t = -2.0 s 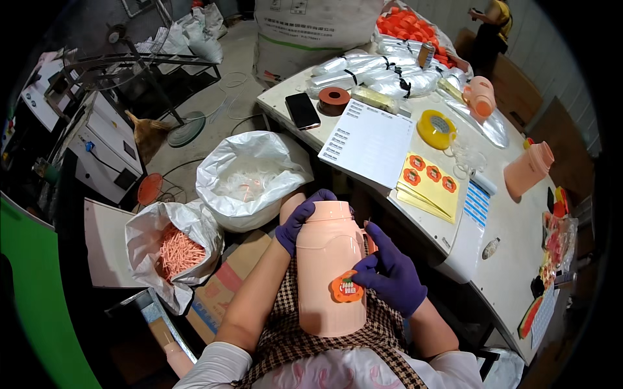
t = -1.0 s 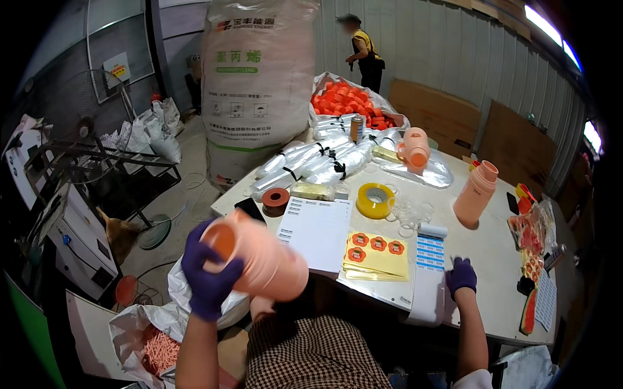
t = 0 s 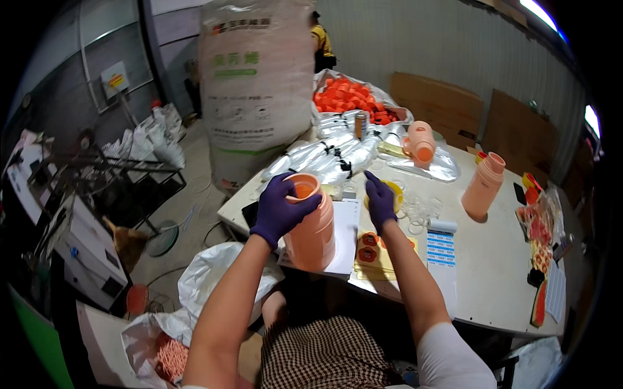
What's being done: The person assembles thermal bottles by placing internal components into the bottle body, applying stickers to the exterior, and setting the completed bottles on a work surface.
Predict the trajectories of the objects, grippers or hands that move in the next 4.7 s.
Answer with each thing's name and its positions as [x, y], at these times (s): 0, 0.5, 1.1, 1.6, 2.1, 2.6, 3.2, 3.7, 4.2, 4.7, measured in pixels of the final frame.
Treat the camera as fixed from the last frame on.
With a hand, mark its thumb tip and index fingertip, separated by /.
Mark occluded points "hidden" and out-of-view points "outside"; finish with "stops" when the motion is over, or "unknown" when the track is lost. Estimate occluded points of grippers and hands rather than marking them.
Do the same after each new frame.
pink thermal bottle body: [309, 226] [293, 360] [295, 363] [295, 363] [322, 359] [437, 313] [505, 209] [510, 215] stops
small utility knife: hidden [334, 349] [311, 358] [399, 318] [453, 280] stops
clear sticker with black logo: hidden hidden [295, 357] [293, 358] [326, 352] hidden hidden hidden hidden hidden
left hand: [315, 198]/[293, 200] [258, 312]/[252, 293] [271, 300]/[276, 298] [265, 318]/[267, 308] [320, 341]/[298, 294] [349, 340]/[331, 289] [297, 360]/[297, 353] [296, 354]/[294, 347] [298, 349]/[297, 341] [291, 349]/[289, 342]
right hand: [367, 184]/[366, 174] [339, 359]/[328, 347] [320, 365]/[299, 356] [413, 285]/[405, 266] [339, 350]/[338, 299] [418, 347]/[463, 272] [489, 233]/[512, 229] [445, 235]/[446, 221] [471, 250]/[479, 228] [474, 247]/[482, 231]

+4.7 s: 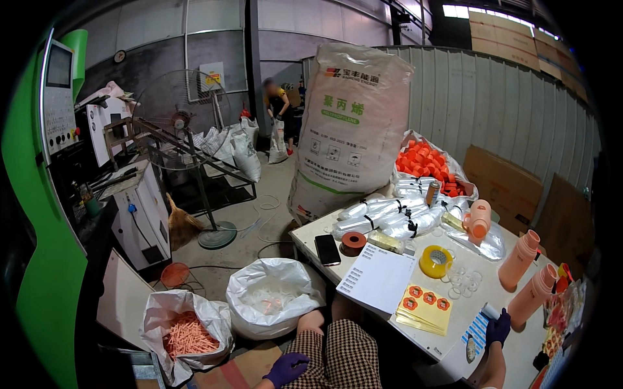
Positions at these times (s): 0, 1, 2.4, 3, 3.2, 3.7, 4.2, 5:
translucent sealing ring: hidden hidden [435, 231] [435, 231] [435, 231] [435, 231] [435, 231] [442, 243]
left hand: [308, 365]/[309, 359] [277, 371]/[275, 366] outside [317, 388]/[310, 388] [320, 386]/[314, 386] [322, 382]/[317, 383] [318, 382]/[315, 382] [316, 387]/[314, 386]
right hand: [494, 322]/[504, 309] [493, 326]/[504, 311] [448, 256]/[446, 249] [442, 253]/[446, 250] [449, 262]/[449, 262] [450, 261]/[451, 257] [415, 258]/[414, 253] [443, 250]/[448, 246]

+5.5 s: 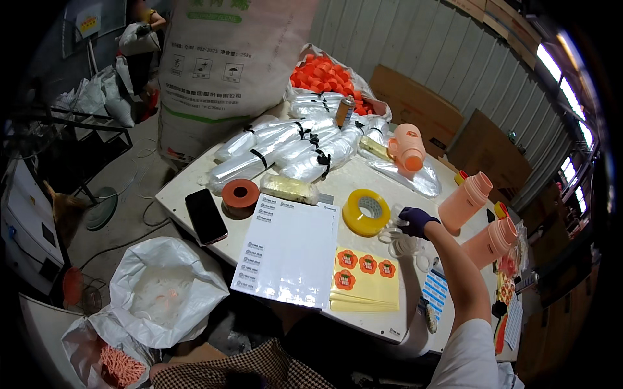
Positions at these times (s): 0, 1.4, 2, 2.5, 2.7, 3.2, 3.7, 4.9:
left hand: [265, 378]/[264, 374] outside/[164, 387] unknown
right hand: [399, 228]/[400, 223] outside outside/[170, 385] [206, 357]/[192, 333] [216, 349]/[210, 330] [163, 323]/[156, 315] [196, 322]/[201, 315] outside

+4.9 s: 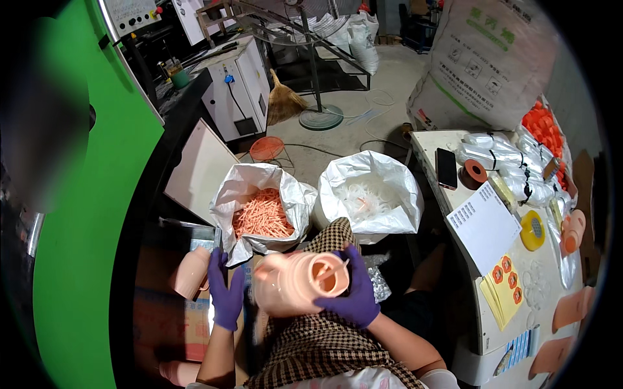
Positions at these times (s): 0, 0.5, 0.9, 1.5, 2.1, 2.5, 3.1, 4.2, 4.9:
pink thermal bottle body: [297, 283] [296, 266] [312, 255] [243, 187] [291, 235] [294, 252] [296, 246] [292, 248] [287, 250]
pink plastic sprue: [334, 270] [298, 266] hidden hidden hidden hidden hidden [385, 182] [392, 187]
left hand: [250, 274]/[232, 256] [323, 285]/[294, 247] [327, 281]/[307, 256] [254, 226]/[209, 204] [276, 272]/[259, 246] [296, 297]/[274, 258] [298, 290]/[283, 262] [304, 291]/[290, 263] [306, 294]/[291, 267]
right hand: [317, 303]/[345, 247] [317, 310]/[329, 266] [314, 303]/[311, 284] [352, 201]/[351, 192] [373, 211]/[376, 208] [374, 210]/[376, 208] [371, 207]/[374, 207] [386, 190]/[386, 183] [388, 192]/[388, 190]

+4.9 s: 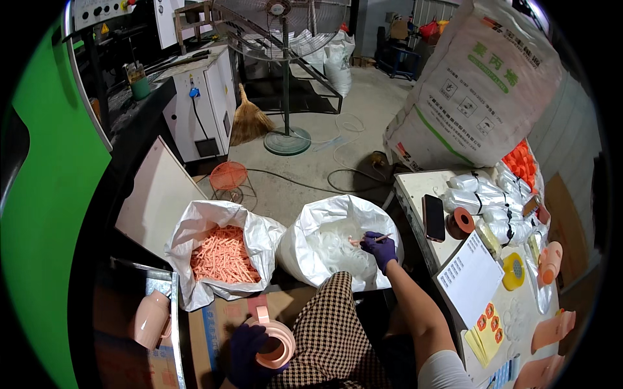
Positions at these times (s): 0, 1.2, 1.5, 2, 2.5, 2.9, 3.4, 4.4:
pink thermal bottle body: [271, 341] [277, 347] [285, 347] [301, 352] [324, 355] [331, 352] [329, 349] [439, 366]
translucent sealing ring: hidden hidden [379, 242] [363, 341] hidden hidden hidden hidden
left hand: [286, 362]/[268, 338] [291, 364]/[277, 338] [298, 368]/[278, 338] [315, 366]/[301, 339] [347, 375]/[348, 352] [339, 378]/[344, 350] [339, 374]/[348, 345] outside
right hand: [366, 238]/[365, 235] [360, 262]/[362, 259] [368, 246]/[369, 240] [360, 355]/[364, 351] [334, 376]/[329, 370] [327, 368]/[324, 363] [326, 370]/[321, 362] [482, 381]/[491, 376]

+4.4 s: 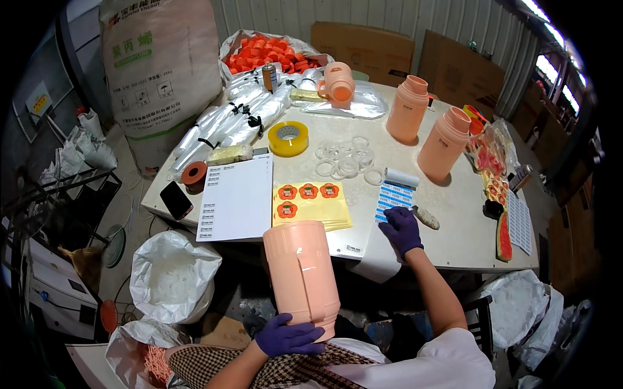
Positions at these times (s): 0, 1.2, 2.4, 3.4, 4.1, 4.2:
pink thermal bottle body: [302, 277] [300, 272] [297, 191] [228, 352] [227, 348] [227, 347]
small utility knife: [426, 217] [426, 217] hidden [259, 353] [267, 345] [268, 341]
orange flower sticker: [329, 191] [329, 191] hidden [236, 353] [249, 343] [249, 340]
small blue label: [391, 214] [293, 223] hidden hidden hidden hidden
left hand: [314, 345]/[325, 344] [299, 337]/[316, 340] [319, 172]/[297, 160] [171, 328]/[200, 302] [174, 322]/[199, 301] [173, 322]/[196, 302]
right hand: [384, 225]/[387, 212] [334, 208]/[341, 195] [335, 206]/[335, 199] [265, 358]/[244, 360] [287, 345]/[262, 341] [288, 342]/[262, 337]

